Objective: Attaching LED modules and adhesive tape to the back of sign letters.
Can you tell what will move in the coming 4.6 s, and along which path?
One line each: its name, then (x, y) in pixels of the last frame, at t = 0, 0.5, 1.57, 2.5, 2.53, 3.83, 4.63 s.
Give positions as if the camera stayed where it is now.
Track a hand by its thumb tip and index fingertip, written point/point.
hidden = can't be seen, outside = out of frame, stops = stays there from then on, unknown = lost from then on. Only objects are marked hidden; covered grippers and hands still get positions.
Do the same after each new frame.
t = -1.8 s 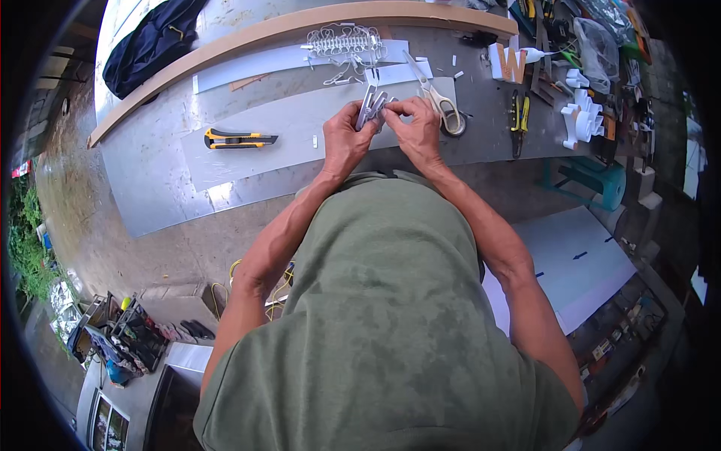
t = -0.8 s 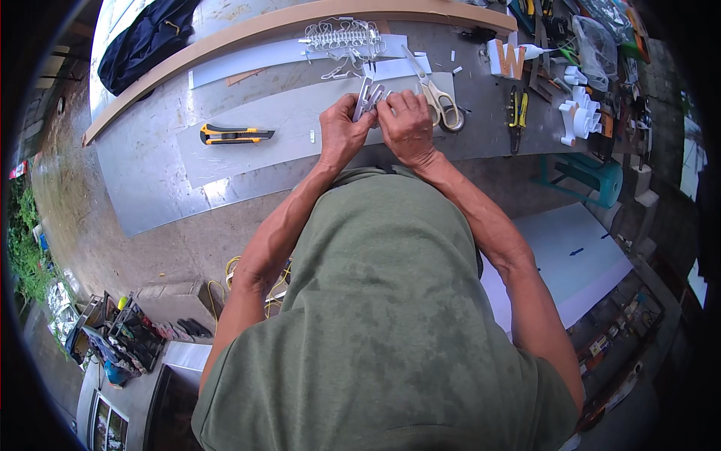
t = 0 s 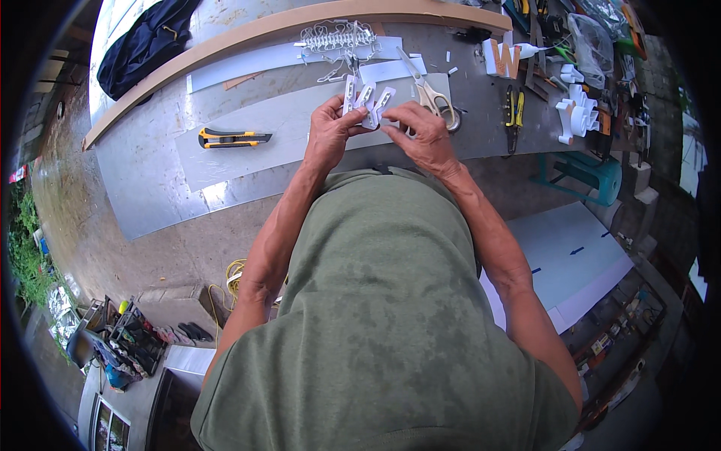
left hand: (363, 109)/(364, 99) (367, 112)/(368, 103) (377, 117)/(375, 108) (382, 133)/(368, 97) (382, 133)/(367, 97) (376, 124)/(363, 102) (375, 121)/(368, 101)
right hand: (387, 127)/(388, 115) (385, 128)/(391, 122) (388, 129)/(390, 122) (390, 128)/(388, 120) (389, 127)/(388, 120) (386, 133)/(384, 124) (407, 122)/(402, 108)

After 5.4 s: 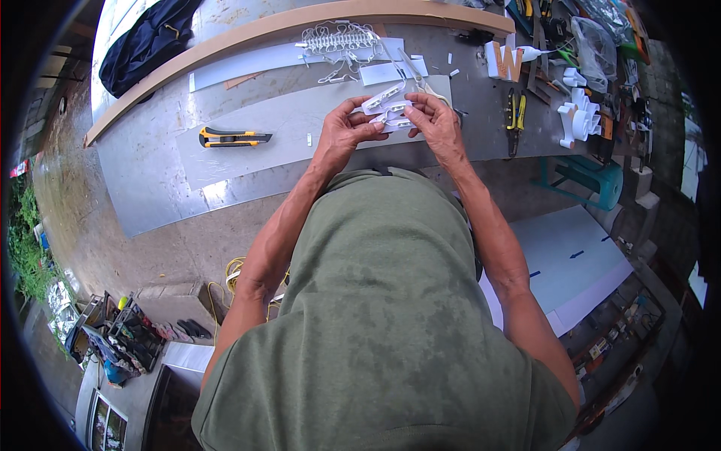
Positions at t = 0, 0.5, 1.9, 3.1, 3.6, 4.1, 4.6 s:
white W backing plate with LED modules: (388, 109) (389, 116) (386, 119) (379, 122) (365, 109) (370, 104) (369, 100)
left hand: (382, 123)/(376, 101) (378, 115)/(377, 106) (383, 122)/(379, 110) (378, 127)/(376, 116) (370, 115)/(363, 107) stops
right hand: (409, 107)/(405, 100) (405, 106)/(399, 104) (401, 111)/(396, 107) (391, 124)/(389, 111) (388, 115)/(389, 107) (382, 108)/(383, 111) (383, 107)/(381, 112)

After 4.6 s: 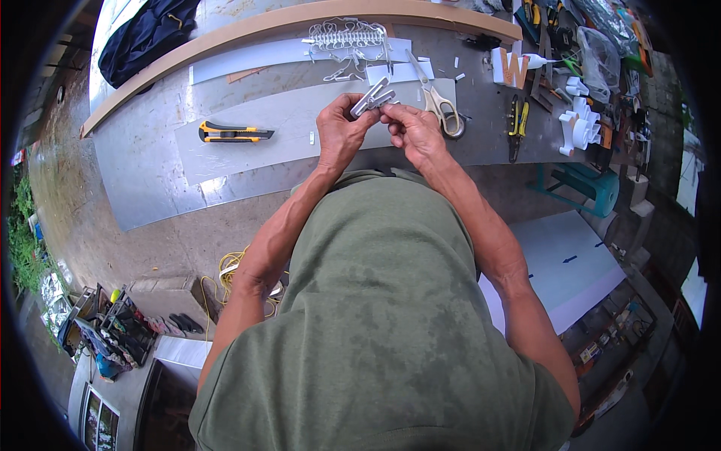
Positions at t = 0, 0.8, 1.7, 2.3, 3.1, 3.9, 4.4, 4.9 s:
white W backing plate with LED modules: (374, 99) (373, 95) (496, 69) (502, 68) (508, 66) stops
left hand: (375, 110)/(370, 101) (360, 105)/(361, 93) (380, 118)/(382, 112) (356, 117)/(358, 111) (358, 119)/(360, 112) (364, 121)/(363, 113) (363, 124)/(365, 116) (367, 128)/(369, 122)
right hand: (387, 108)/(385, 113) (399, 134)/(398, 129) (500, 87)/(499, 76) (520, 80)/(519, 75) (493, 76)/(521, 71) (490, 79)/(516, 76) (444, 7)/outside outside

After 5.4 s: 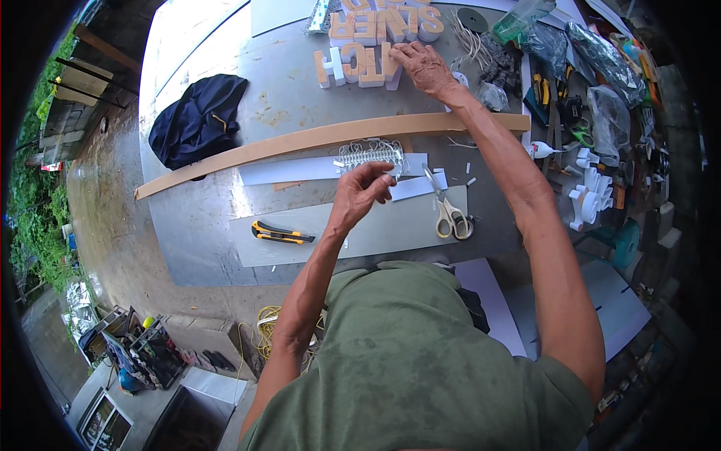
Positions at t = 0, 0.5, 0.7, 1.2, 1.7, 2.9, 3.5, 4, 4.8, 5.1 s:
flat white A backing plate: (393, 79) (391, 77) (389, 80) (394, 85) (405, 90) (387, 220) (376, 250) stops
tan-faced 3D letter A with white sides: (390, 62) (400, 74) (398, 79) (405, 82) (417, 84) (394, 225) (413, 221) (416, 213) (424, 235) (424, 235)
left hand: (391, 177)/(393, 169) (407, 120)/(392, 105) (407, 108)/(385, 94) (411, 99)/(398, 94) (416, 101)/(403, 95) (381, 223)/(384, 223) (365, 229)/(362, 235) (371, 241)/(364, 218) (361, 211)/(355, 194) (378, 216)/(375, 195)
right hand: (413, 66)/(392, 53) (422, 74)/(393, 61) (425, 82)/(387, 70) (414, 83)/(389, 76) (417, 86)/(403, 78) (384, 226)/(401, 199) (408, 229)/(421, 195) (412, 221)/(422, 193) (382, 190)/(379, 185) (379, 205)/(378, 200)

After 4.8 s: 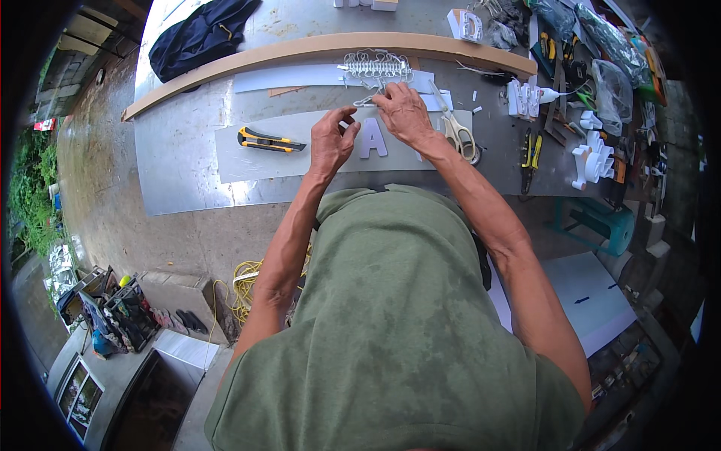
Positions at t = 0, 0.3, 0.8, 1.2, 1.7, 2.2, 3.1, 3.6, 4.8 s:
short wired string of white LED modules: (367, 101) (377, 104) (382, 112) (382, 113) (371, 118) (379, 118) (371, 113) (376, 112) (398, 106)
left hand: (359, 125)/(354, 108) (378, 126)/(377, 100) (395, 139)/(396, 120) (383, 127)/(382, 120) (375, 133)/(374, 128) (379, 127)/(377, 123) (355, 106)/(364, 107) (383, 123)/(381, 118) (395, 115)/(393, 110)
right hand: (383, 108)/(379, 103) (380, 114)/(378, 111) (395, 116)/(391, 113) (392, 120)/(387, 114) (380, 129)/(377, 118) (388, 127)/(387, 118) (393, 126)/(394, 120) (394, 124)/(394, 116) (406, 121)/(412, 116)

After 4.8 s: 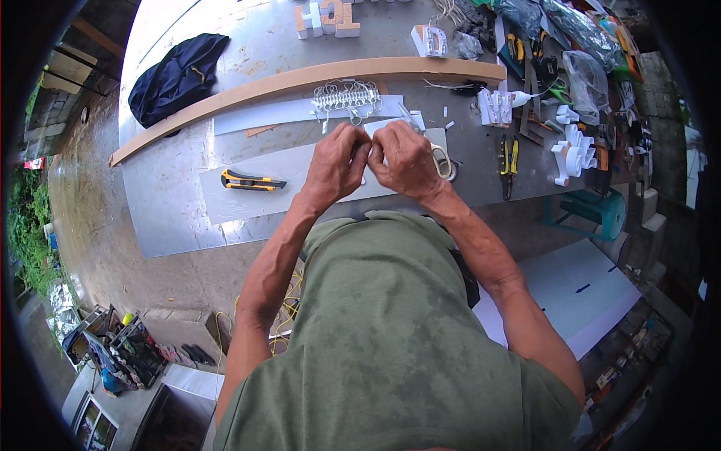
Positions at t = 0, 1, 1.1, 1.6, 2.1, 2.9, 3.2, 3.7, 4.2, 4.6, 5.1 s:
short wired string of white LED modules: (367, 138) (350, 149) (350, 149) (362, 134) (365, 140) (366, 144) (369, 137) (336, 129) (334, 136) stops
left hand: (367, 146)/(364, 141) (363, 158)/(338, 94) (362, 158)/(338, 93) (371, 147)/(364, 127) (367, 149)/(366, 142) (369, 151)/(367, 150) (371, 143)/(370, 141) (342, 136)/(343, 132) (339, 145)/(340, 141) (341, 148)/(343, 146) (343, 149)/(343, 146)
right hand: (377, 150)/(382, 145) (358, 158)/(364, 148) (358, 157)/(363, 149) (371, 136)/(372, 138) (377, 143)/(376, 137) (379, 149)/(381, 144) (384, 139)/(390, 134) (469, 110)/(465, 98) (440, 100)/(437, 100) (453, 97)/(453, 90) (457, 10)/(459, 13)

